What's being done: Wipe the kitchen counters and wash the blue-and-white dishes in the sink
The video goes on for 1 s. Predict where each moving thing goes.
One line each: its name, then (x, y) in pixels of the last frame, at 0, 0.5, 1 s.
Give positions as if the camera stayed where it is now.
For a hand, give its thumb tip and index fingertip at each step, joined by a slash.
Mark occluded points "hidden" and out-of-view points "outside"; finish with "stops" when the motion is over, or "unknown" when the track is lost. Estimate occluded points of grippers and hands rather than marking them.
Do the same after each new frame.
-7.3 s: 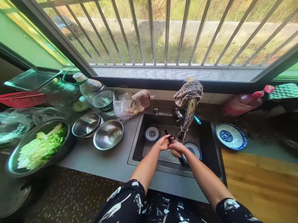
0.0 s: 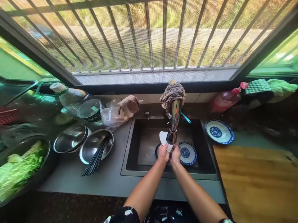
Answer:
left hand: (169, 143)/(168, 141) (163, 141)/(167, 141) (168, 144)/(167, 141)

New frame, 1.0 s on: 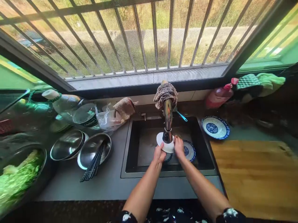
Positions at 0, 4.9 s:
blue-and-white shallow dish: (165, 142) (111, 175)
blue-and-white bowl: (166, 154) (165, 146)

